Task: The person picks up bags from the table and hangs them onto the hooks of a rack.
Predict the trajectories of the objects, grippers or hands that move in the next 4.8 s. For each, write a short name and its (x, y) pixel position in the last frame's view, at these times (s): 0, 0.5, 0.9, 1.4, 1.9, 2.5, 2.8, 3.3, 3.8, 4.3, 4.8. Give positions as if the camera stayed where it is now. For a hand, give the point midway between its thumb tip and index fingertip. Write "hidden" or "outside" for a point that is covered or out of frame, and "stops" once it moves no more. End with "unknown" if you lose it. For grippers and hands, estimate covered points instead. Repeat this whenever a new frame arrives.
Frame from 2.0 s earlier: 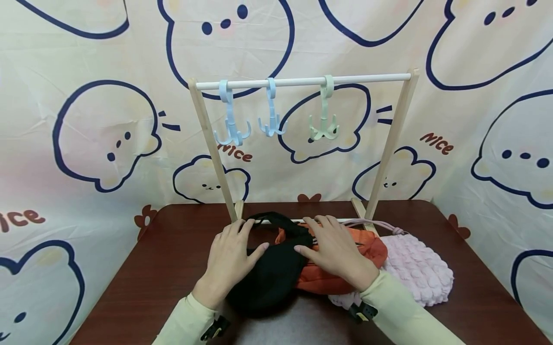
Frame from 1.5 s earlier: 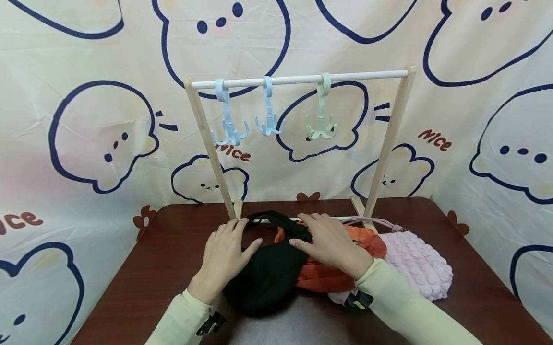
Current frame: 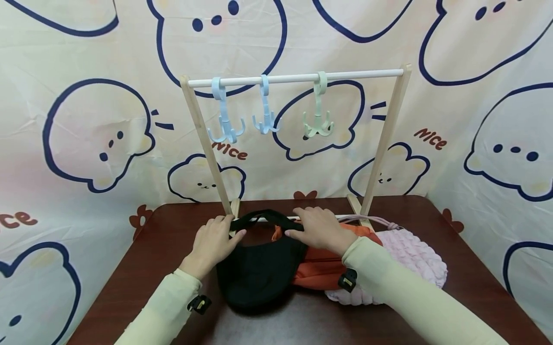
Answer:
right hand: (284, 221) (278, 221) (278, 221) (279, 224) (279, 222) (283, 224) (283, 226) (286, 230) stops

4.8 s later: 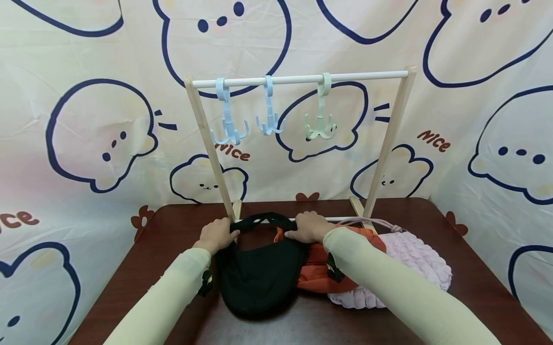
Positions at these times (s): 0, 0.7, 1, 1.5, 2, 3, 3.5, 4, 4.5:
black shoulder bag: (263, 280) (262, 283) (262, 285) (262, 285) (261, 288) (262, 290) stops
left hand: (229, 231) (229, 230) (229, 231) (226, 230) (224, 226) (221, 227) (220, 227) stops

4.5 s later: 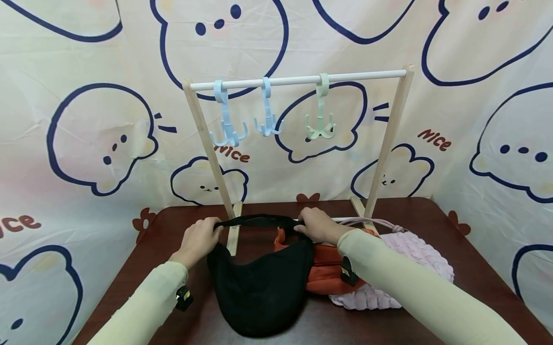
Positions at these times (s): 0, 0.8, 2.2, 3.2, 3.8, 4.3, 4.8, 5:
black shoulder bag: (260, 295) (259, 297) (258, 294) (259, 288) (257, 286) stops
left hand: (217, 226) (218, 224) (214, 219) (214, 212) (210, 212) stops
right hand: (292, 232) (290, 230) (281, 222) (282, 218) (280, 216) stops

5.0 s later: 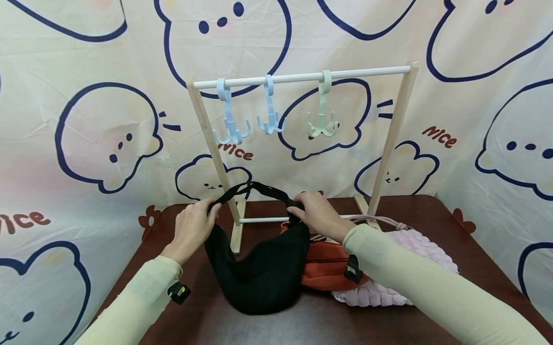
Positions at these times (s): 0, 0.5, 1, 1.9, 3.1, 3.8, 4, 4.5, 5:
black shoulder bag: (260, 279) (260, 276) (259, 274) (258, 270) (257, 260) (255, 256) (255, 255) (254, 252) (254, 249)
left hand: (213, 207) (212, 204) (211, 204) (208, 200) (204, 196) (202, 193) (202, 192) stops
right hand: (283, 211) (283, 210) (283, 208) (281, 206) (278, 201) (276, 199) (275, 198) (273, 197) (274, 192)

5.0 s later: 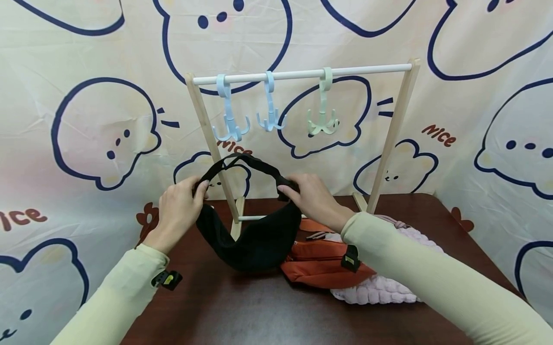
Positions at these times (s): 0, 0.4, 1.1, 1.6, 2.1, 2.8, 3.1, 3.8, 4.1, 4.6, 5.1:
black shoulder bag: (253, 247) (253, 245) (254, 244) (253, 241) (251, 239) (250, 237) (250, 236) (250, 234) stops
left hand: (201, 186) (201, 184) (202, 181) (200, 177) (199, 175) (198, 170) (197, 169) (198, 167) stops
right hand: (273, 190) (274, 184) (277, 179) (276, 174) (276, 170) (272, 165) (271, 164) stops

